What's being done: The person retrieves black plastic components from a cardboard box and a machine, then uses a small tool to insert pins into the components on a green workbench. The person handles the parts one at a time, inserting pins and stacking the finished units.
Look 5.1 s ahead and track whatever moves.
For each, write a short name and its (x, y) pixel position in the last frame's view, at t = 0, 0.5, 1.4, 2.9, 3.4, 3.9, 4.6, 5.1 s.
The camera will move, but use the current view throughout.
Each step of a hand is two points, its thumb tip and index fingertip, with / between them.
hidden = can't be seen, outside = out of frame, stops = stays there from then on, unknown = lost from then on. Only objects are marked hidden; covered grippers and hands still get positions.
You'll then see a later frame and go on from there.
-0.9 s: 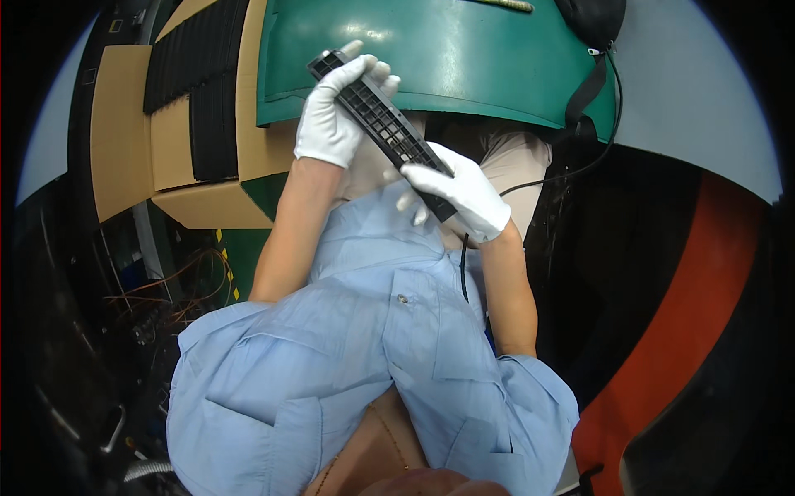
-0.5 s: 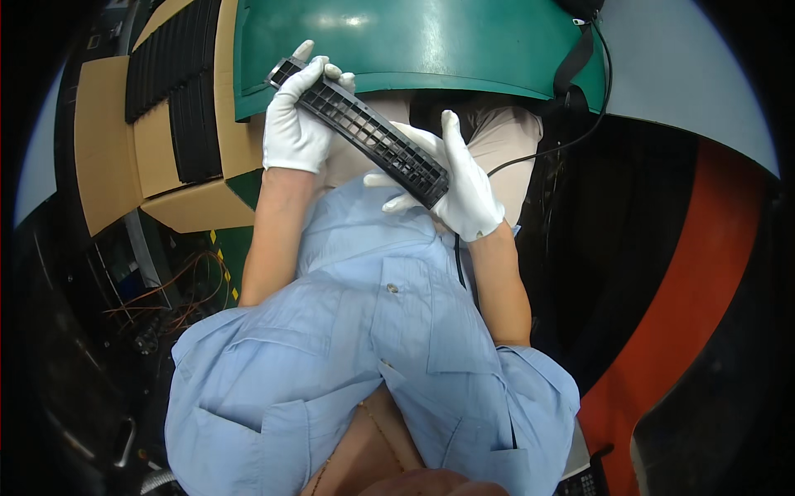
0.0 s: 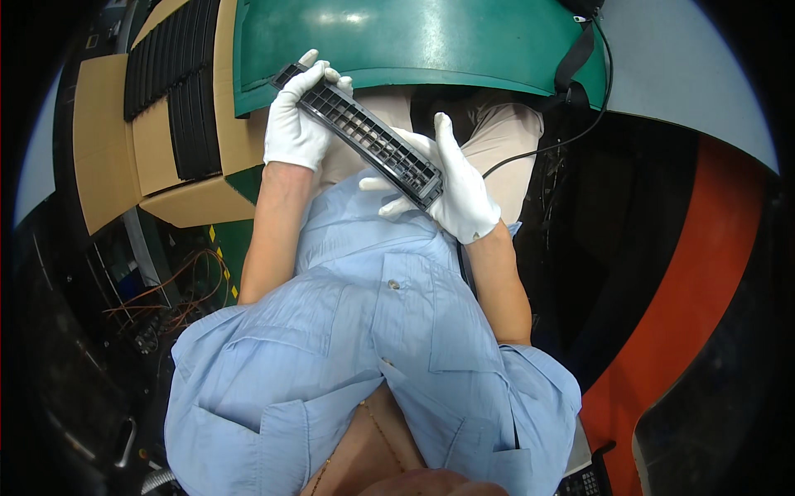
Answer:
long black plastic vent grille: (360, 134) (359, 139) (355, 142) (341, 131) (349, 124) (326, 114) (282, 117) (224, 109)
left hand: (316, 70)/(313, 53) (316, 75)/(314, 58) (314, 78)/(314, 60) (263, 97)/(269, 58) (324, 68)/(326, 36) (285, 76)/(311, 65) (306, 97)/(283, 92) (234, 94)/(227, 99)

